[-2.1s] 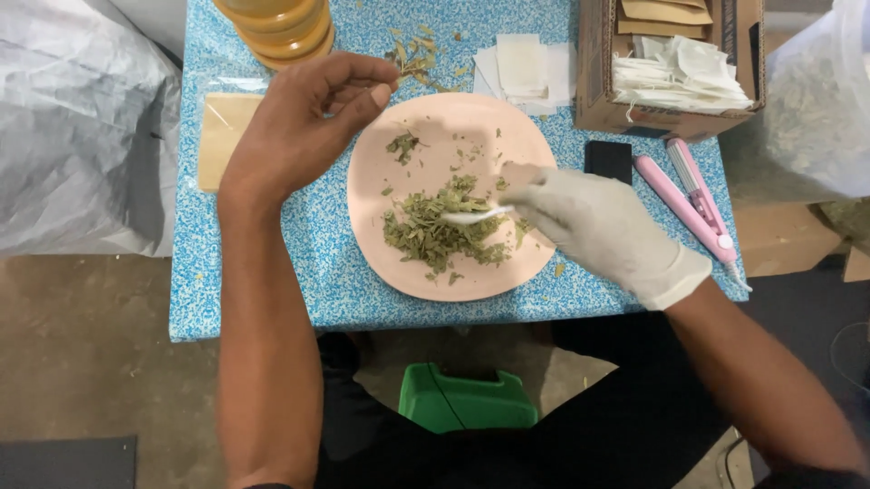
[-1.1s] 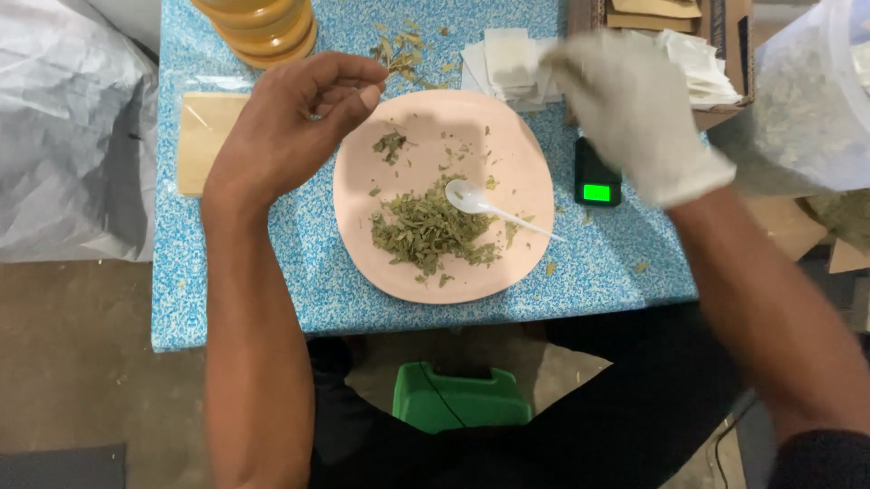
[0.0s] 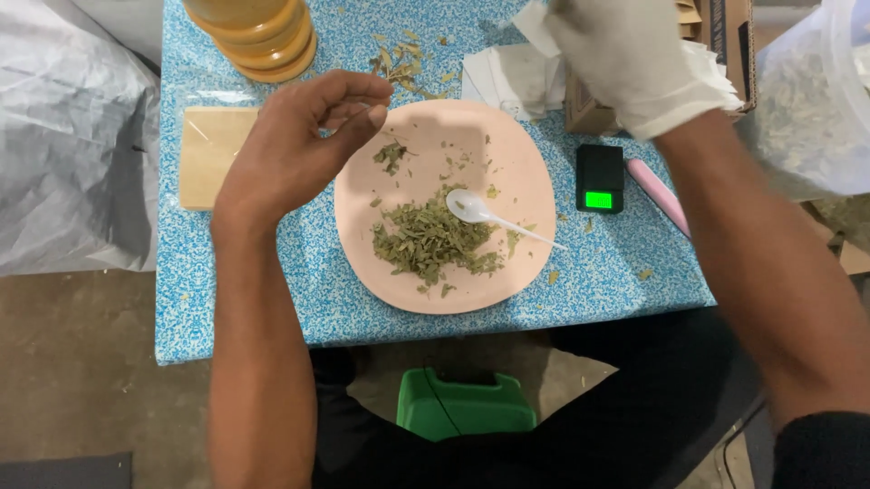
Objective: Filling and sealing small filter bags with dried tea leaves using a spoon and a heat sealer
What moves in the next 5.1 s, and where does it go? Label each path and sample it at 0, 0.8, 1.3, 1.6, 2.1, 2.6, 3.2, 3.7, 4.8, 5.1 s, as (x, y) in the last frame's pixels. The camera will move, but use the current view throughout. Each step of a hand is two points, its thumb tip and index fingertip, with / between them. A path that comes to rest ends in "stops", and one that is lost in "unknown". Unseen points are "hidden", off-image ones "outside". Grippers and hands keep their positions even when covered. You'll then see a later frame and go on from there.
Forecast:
white plastic spoon: (487, 216) (487, 216) (487, 216) (487, 216) (487, 216) (487, 216) (487, 216) (480, 208) (501, 198) (523, 190)
small white filter bag: (536, 27) (519, 179) (505, 184) (507, 171) (504, 163) (481, 194) (401, 167) (387, 167) (408, 197) (441, 212)
left hand: (383, 112)/(388, 92) (493, 160)/(495, 130) (501, 174)/(489, 180) (492, 155)/(464, 186) (486, 145)/(500, 167) (491, 231)/(479, 183) (403, 198)/(413, 157) (385, 194)/(401, 155) (410, 220)/(410, 179) (433, 231)/(437, 197)
right hand: (563, 12)/(570, 7) (523, 148)/(503, 90) (523, 165)/(544, 59) (532, 153)/(561, 103) (511, 192)/(508, 138) (480, 199)/(472, 179) (522, 207)/(528, 193) (505, 224)/(506, 206) (530, 195)/(511, 191) (558, 188)/(535, 183)

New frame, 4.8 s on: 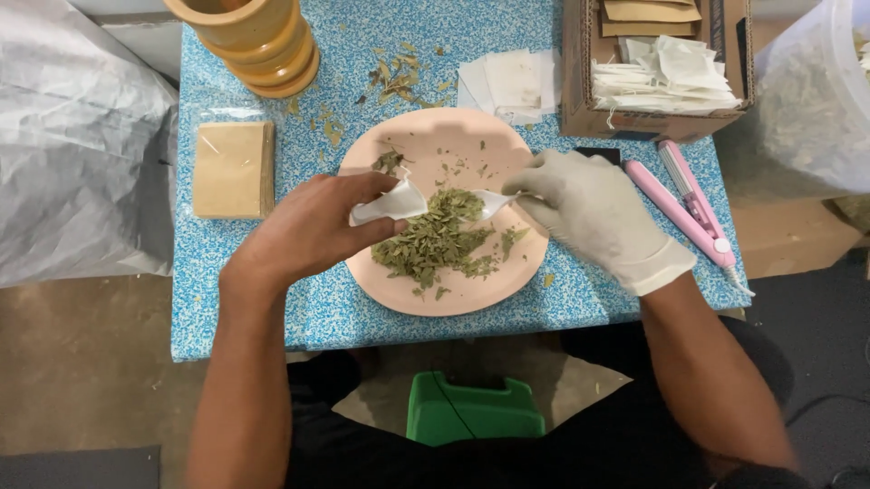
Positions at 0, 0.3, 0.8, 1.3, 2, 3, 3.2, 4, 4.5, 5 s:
white plastic spoon: (492, 202) (515, 194) (505, 212) (499, 189) (515, 156) (474, 220) (493, 201) (516, 216) stops
small white filter bag: (391, 204) (424, 217) (447, 227) (445, 199) (432, 179) (382, 157) (391, 208) (438, 219) (462, 222) (465, 220)
left hand: (397, 225)/(400, 186) (421, 236)/(428, 202) (438, 243)/(449, 212) (436, 220)/(446, 176) (456, 208)/(450, 194) (415, 182)/(418, 167) (416, 216)/(413, 195) (437, 244)/(435, 197) (475, 243)/(467, 185) (476, 233)/(470, 176)
right hand: (520, 199)/(503, 195) (543, 192)/(522, 188) (514, 207)/(504, 206) (527, 185)/(515, 184) (541, 155)/(535, 147) (492, 214)/(487, 211) (518, 198)/(504, 196) (530, 212)/(514, 200) (537, 199)/(519, 201) (528, 208)/(519, 205)

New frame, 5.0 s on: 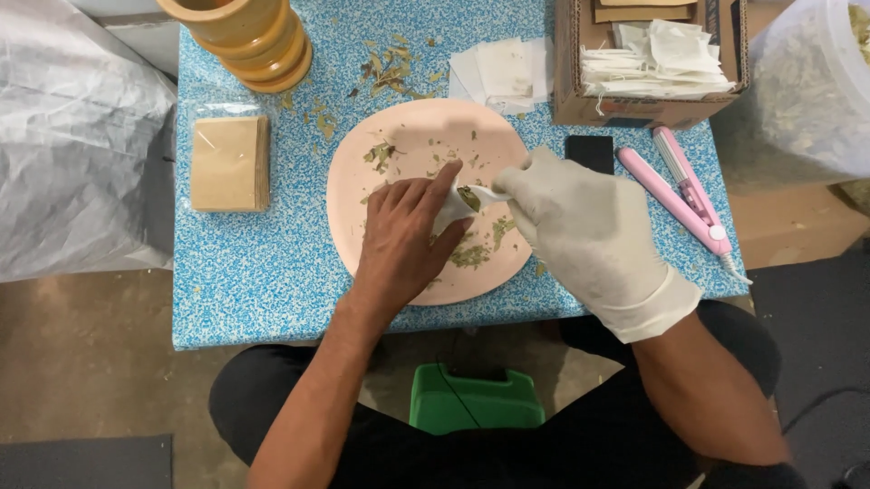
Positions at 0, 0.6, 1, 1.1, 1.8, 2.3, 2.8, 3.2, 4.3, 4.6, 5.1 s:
white plastic spoon: (485, 194) (471, 188) (466, 158) (466, 156) (451, 164) (469, 154) (458, 163) (477, 156) (506, 120) (479, 131) (449, 157)
small white filter bag: (454, 209) (445, 204) (430, 193) (425, 193) (438, 205) (463, 188) (460, 184) (461, 192) (486, 164) (446, 182) (391, 185)
left hand: (466, 222)/(457, 164) (452, 207)/(445, 151) (449, 201)/(441, 138) (447, 201)/(438, 136) (469, 210)/(435, 135) (434, 189)/(432, 162) (436, 185)/(438, 166) (429, 177)/(437, 164) (373, 138)/(393, 109) (408, 196)/(416, 173) (371, 193)/(363, 169)
right hand: (515, 196)/(506, 193) (516, 180)/(500, 182) (520, 166)/(498, 156) (514, 165)/(498, 146) (463, 188)/(469, 187) (487, 175)/(493, 173) (483, 181)/(477, 170) (492, 178)/(498, 165) (514, 152)/(518, 142) (478, 163)/(481, 156) (446, 190)/(452, 172)

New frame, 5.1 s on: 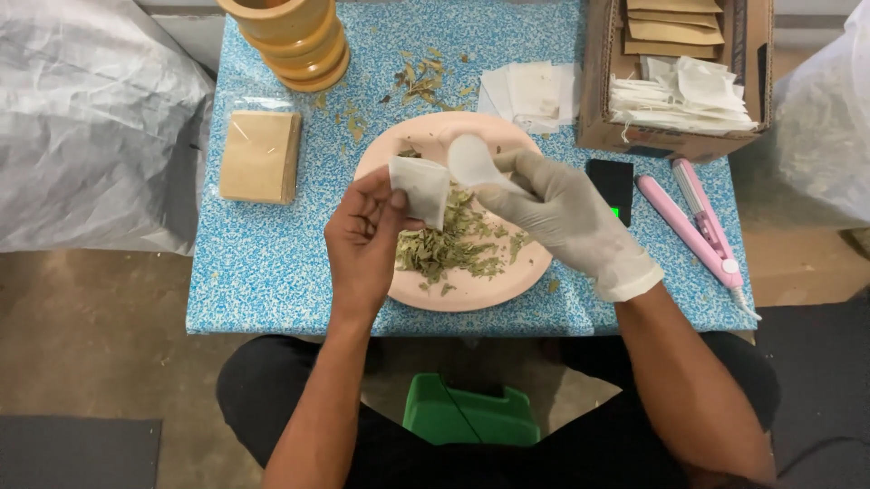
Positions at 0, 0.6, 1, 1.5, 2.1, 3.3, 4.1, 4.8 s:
white plastic spoon: (480, 167) (446, 183) (498, 153) (472, 211) (488, 183) (462, 289) (489, 206) (477, 209)
small white filter bag: (420, 189) (424, 204) (386, 201) (402, 215) (425, 229) (369, 207) (419, 230) (447, 242)
left hand: (401, 195)/(394, 171) (454, 224)/(412, 168) (387, 201)/(372, 147) (428, 213)/(381, 146) (440, 242)/(408, 155) (396, 207)/(341, 132) (437, 239)/(412, 154) (467, 253)/(436, 165)
right hand: (475, 199)/(480, 182) (457, 211)/(455, 208) (522, 166)/(521, 154) (487, 210)/(485, 191) (525, 188)/(513, 175) (484, 283)/(478, 283) (515, 208)/(501, 202) (518, 219)/(504, 199)

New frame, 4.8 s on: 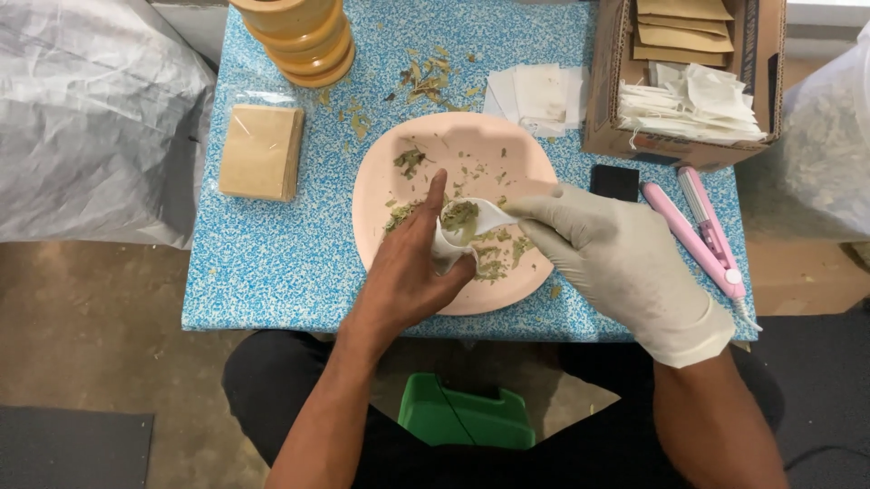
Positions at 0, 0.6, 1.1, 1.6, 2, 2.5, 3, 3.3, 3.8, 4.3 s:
white plastic spoon: (484, 216) (482, 216) (494, 190) (482, 244) (479, 254) stops
small white filter bag: (450, 246) (449, 244) (446, 240) (427, 228) (456, 227) (474, 201) (480, 203) (493, 193) (500, 195) (509, 216)
left hand: (469, 257)/(441, 167) (469, 255)/(439, 167) (469, 252)/(433, 159) (459, 235)/(404, 143) (470, 253)/(441, 159) (455, 219)/(459, 189) (448, 214)/(448, 199) (463, 213)/(456, 179) (470, 220)/(470, 187) (487, 245)/(492, 211)
right hand: (524, 226)/(509, 205) (518, 225)/(508, 203) (544, 209)/(525, 176) (509, 245)/(502, 235) (477, 220)/(479, 208) (498, 192)/(490, 174) (487, 199)/(493, 187) (505, 189)/(498, 186) (487, 190)/(487, 189) (517, 212)/(514, 192)

